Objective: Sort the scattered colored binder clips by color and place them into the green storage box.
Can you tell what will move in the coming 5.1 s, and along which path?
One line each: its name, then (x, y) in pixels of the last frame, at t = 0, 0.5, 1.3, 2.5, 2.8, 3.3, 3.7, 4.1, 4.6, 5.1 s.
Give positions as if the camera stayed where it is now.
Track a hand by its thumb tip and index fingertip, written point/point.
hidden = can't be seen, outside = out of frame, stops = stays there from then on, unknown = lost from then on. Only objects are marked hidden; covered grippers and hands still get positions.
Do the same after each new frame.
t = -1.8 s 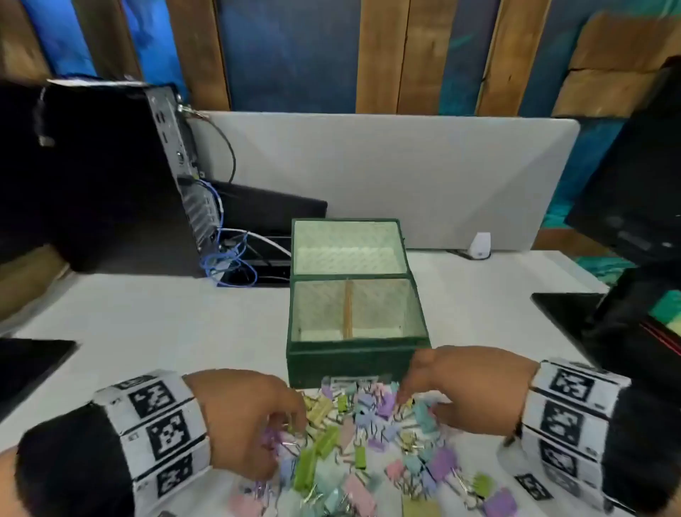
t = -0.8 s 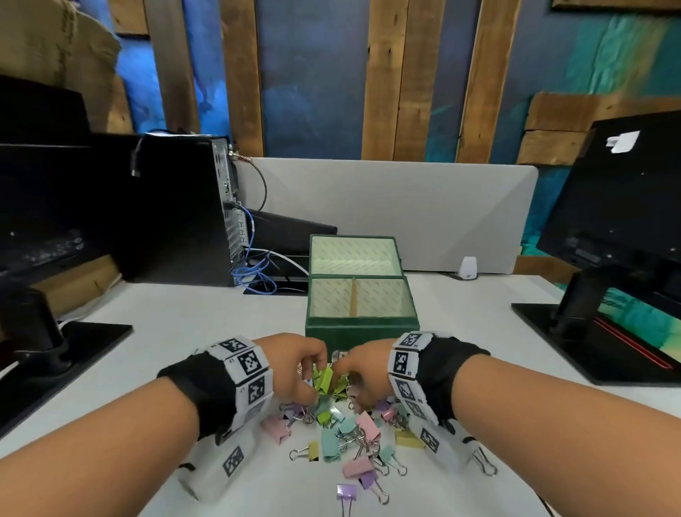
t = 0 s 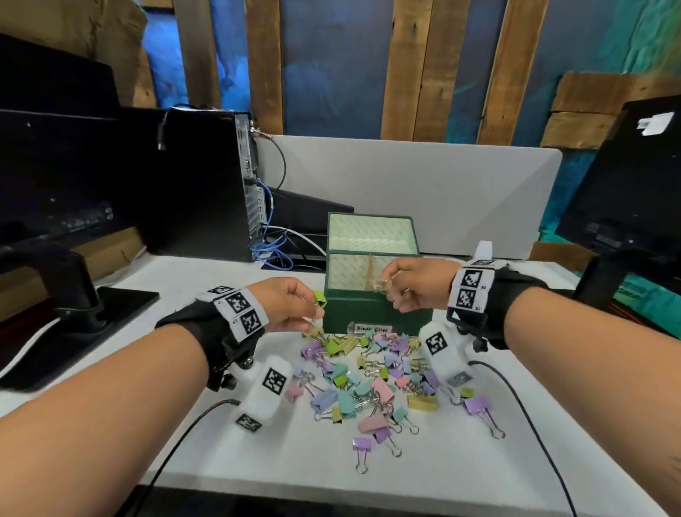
pink binder clip: (382, 285) (368, 262) hidden hidden hidden hidden hidden hidden hidden hidden
yellow binder clip: hidden (312, 327) (312, 327) (301, 338) (304, 326) (315, 302) (323, 263) hidden hidden hidden
yellow binder clip: (349, 344) (349, 344) (349, 344) (349, 344) (348, 351) (350, 338) (360, 267) hidden hidden hidden
left hand: (321, 318)/(315, 302) (322, 260)/(320, 261) (340, 277)/(339, 269) (303, 354)/(315, 331) (310, 344)/(315, 329) (324, 310)/(331, 292) (330, 271)/(336, 251) (350, 284)/(354, 260) (305, 362)/(320, 340) (303, 365)/(311, 343)
right hand: (393, 296)/(382, 285) (368, 254)/(363, 253) (375, 311)/(369, 313) (348, 359)/(320, 342) (352, 354)/(333, 340) (354, 341)/(342, 330) (368, 261)/(356, 246) (375, 294)/(364, 291) (347, 339)/(317, 327) (338, 353)/(314, 335)

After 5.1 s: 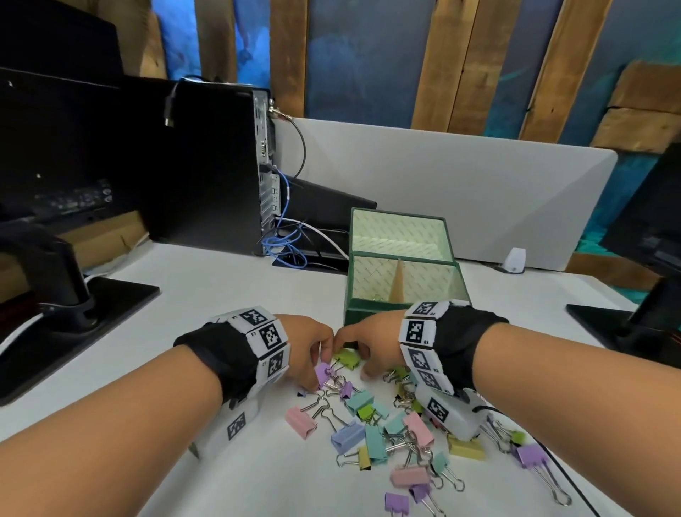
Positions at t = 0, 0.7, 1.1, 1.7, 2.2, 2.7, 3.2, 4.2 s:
purple binder clip: (322, 372) (328, 365) (311, 318) (294, 298) (345, 261) hidden hidden hidden
pink binder clip: (300, 422) (300, 422) (300, 422) (300, 422) (300, 422) (300, 422) (310, 407) (328, 379)
pink binder clip: (418, 429) (418, 429) (418, 429) (418, 429) (418, 429) (418, 429) (414, 428) (426, 396)
teal binder clip: (359, 401) (359, 401) (341, 413) hidden hidden hidden hidden hidden
left hand: (321, 387)/(330, 360) (326, 380)/(341, 357) (315, 322)/(316, 321) (297, 312)/(300, 307) (354, 270)/(346, 267) (372, 263)/(360, 252) (314, 452)/(323, 397) (339, 393)/(355, 358)
right hand: (362, 376)/(334, 349) (371, 356)/(376, 354) (342, 408)/(362, 384) (366, 318)/(380, 320) (381, 279)/(396, 284) (419, 294)/(402, 282) (424, 445)/(385, 416) (421, 402)/(417, 389)

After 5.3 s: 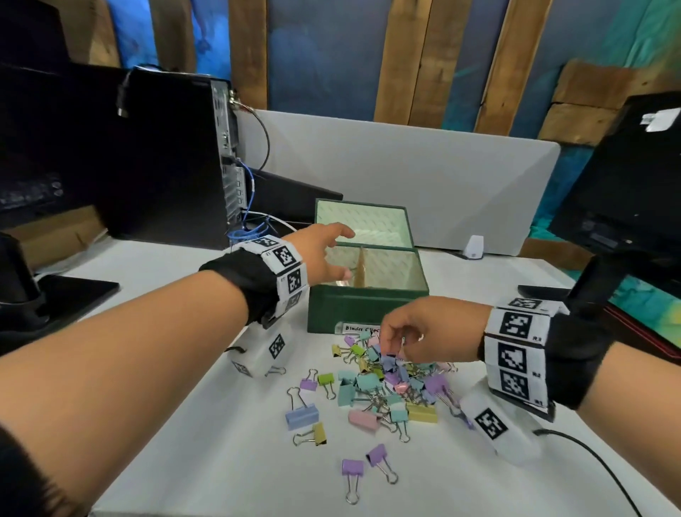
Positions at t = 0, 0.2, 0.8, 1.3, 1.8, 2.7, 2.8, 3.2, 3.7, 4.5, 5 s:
pink binder clip: (363, 420) (363, 420) (367, 423) (364, 413) (369, 274) hidden hidden hidden hidden hidden hidden
teal binder clip: (346, 393) (346, 393) (354, 389) (331, 344) (314, 285) hidden hidden hidden hidden hidden hidden
left hand: (351, 273)/(354, 236) (359, 315)/(365, 288) (350, 397)/(367, 383) (332, 345)/(334, 339) (315, 277)/(308, 273) (334, 272)/(323, 266) (311, 298)/(303, 290) (275, 379)/(290, 355) (350, 364)/(363, 335) (343, 369)/(351, 352) (337, 367)/(349, 355)
right hand: (401, 345)/(377, 354) (417, 367)/(395, 371) (383, 421)/(339, 406) (367, 403)/(346, 399) (373, 280)/(369, 278) (443, 353)/(430, 338) (446, 362)/(431, 340) (447, 367)/(424, 344) (426, 365)/(398, 337) (437, 368)/(423, 360) (444, 361)/(440, 353)

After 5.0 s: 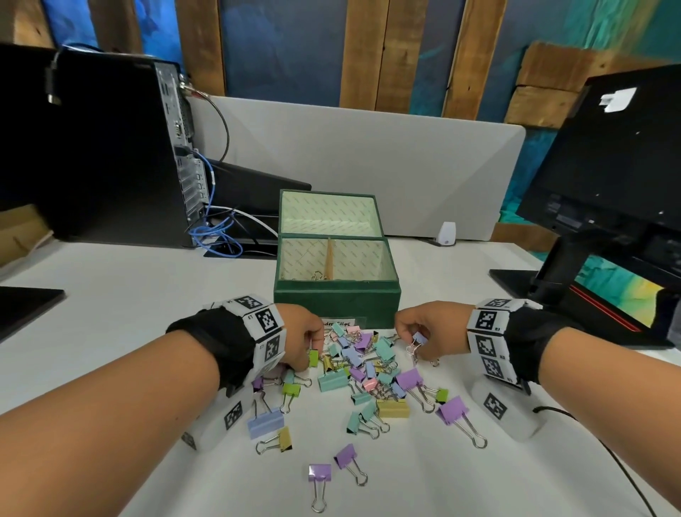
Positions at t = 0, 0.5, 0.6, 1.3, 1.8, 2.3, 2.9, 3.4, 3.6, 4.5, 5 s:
large blue binder clip: (266, 424) (266, 424) (266, 424) (266, 424) (266, 424) (266, 424) (266, 424) (285, 403) (283, 400) (273, 403) (273, 403)
small lavender binder clip: (419, 339) (408, 296) (400, 261) hidden hidden hidden hidden hidden hidden hidden hidden
small yellow binder clip: hidden hidden hidden hidden hidden hidden (397, 345) (403, 343) (403, 343) (405, 343) (370, 239)
left hand: (307, 365)/(319, 352) (307, 358)/(313, 352) (306, 358)/(314, 352) (309, 362)/(313, 347) (343, 256)/(342, 250) (362, 252)/(358, 242) (264, 400)/(292, 360) (301, 377)/(314, 365) (314, 392)/(311, 368) (311, 409)/(314, 383) (307, 405)/(314, 383)
right hand: (416, 352)/(411, 344) (402, 308)/(400, 300) (390, 275)/(391, 266) (411, 335)/(399, 325) (401, 353)/(372, 339) (400, 349)/(377, 338) (397, 352)/(376, 347) (406, 347)/(389, 341) (408, 347)/(388, 342) (406, 347)/(408, 341) (368, 245)/(370, 236)

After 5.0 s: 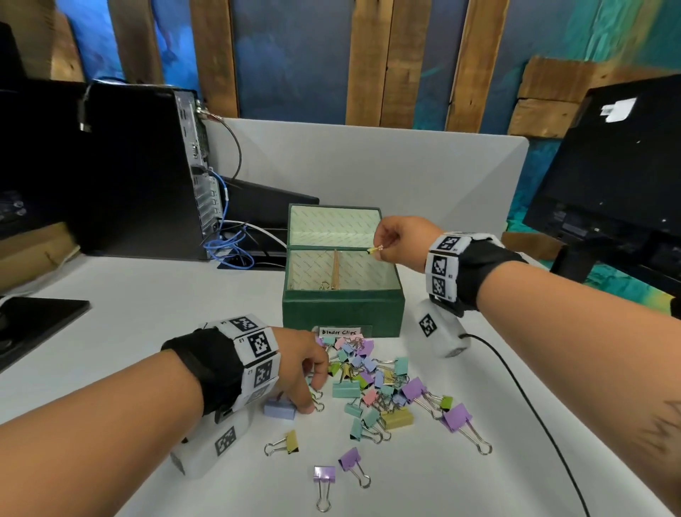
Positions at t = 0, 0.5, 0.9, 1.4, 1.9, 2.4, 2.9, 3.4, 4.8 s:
left hand: (314, 410)/(320, 389) (315, 383)/(322, 379) (321, 350)/(329, 352) (361, 266)/(363, 263) (335, 331)/(346, 324) (316, 388)/(327, 371) (308, 376)/(315, 368) (309, 373)/(316, 366) (360, 275)/(365, 256)
right hand: (372, 256)/(374, 247) (404, 308)/(396, 308) (385, 366)/(363, 358) (381, 374)/(358, 364) (379, 387)/(350, 365) (385, 374)/(373, 372) (390, 370)/(377, 370) (374, 259)/(364, 257) (413, 374)/(399, 365)

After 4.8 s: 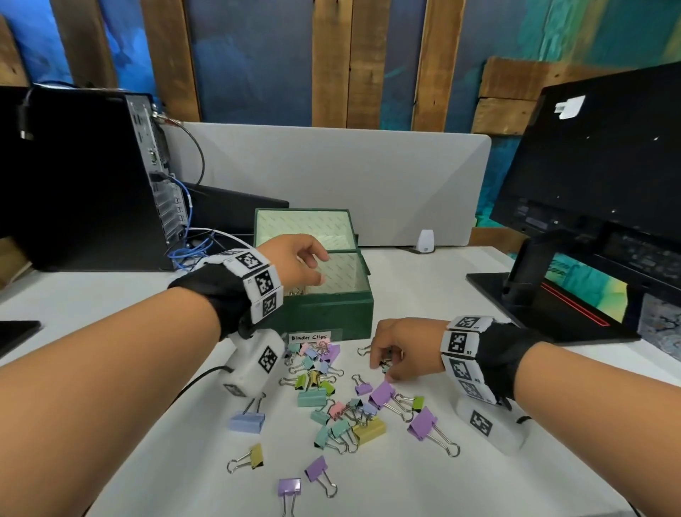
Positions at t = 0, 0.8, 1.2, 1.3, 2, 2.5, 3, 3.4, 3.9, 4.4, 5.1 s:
mustard yellow binder clip: (256, 455) (256, 455) (256, 455) (256, 455) (256, 455) (256, 455) (256, 455) (256, 457) (255, 460) (266, 426) hidden
shiny purple binder clip: (289, 486) (289, 486) (289, 486) (289, 486) (289, 486) (289, 486) (289, 486) (295, 485) (287, 418) (289, 417) (294, 421)
large purple binder clip: (422, 423) (422, 423) (422, 423) (422, 423) (422, 423) (422, 423) (421, 429) (404, 401) hidden hidden hidden
large purple binder clip: (382, 394) (382, 394) (382, 394) (382, 394) (382, 394) (382, 394) (382, 394) (382, 394) (348, 390) hidden hidden
left hand: (326, 278)/(330, 258) (304, 370)/(300, 349) (285, 356)/(292, 349) (282, 352)/(289, 345) (303, 296)/(297, 286) (327, 265)/(324, 256) (313, 380)/(312, 351) (300, 507)/(295, 452) (284, 462)/(273, 421) (274, 434)/(305, 393) (300, 436)/(307, 394)
right hand: (383, 375)/(369, 367) (386, 374)/(373, 369) (393, 368)/(378, 364) (392, 367)/(378, 362) (351, 263)/(331, 250) (394, 312)/(367, 315) (406, 424)/(377, 384) (394, 422)/(367, 382) (354, 403)/(329, 384) (335, 442)/(304, 423) (325, 446)/(297, 415)

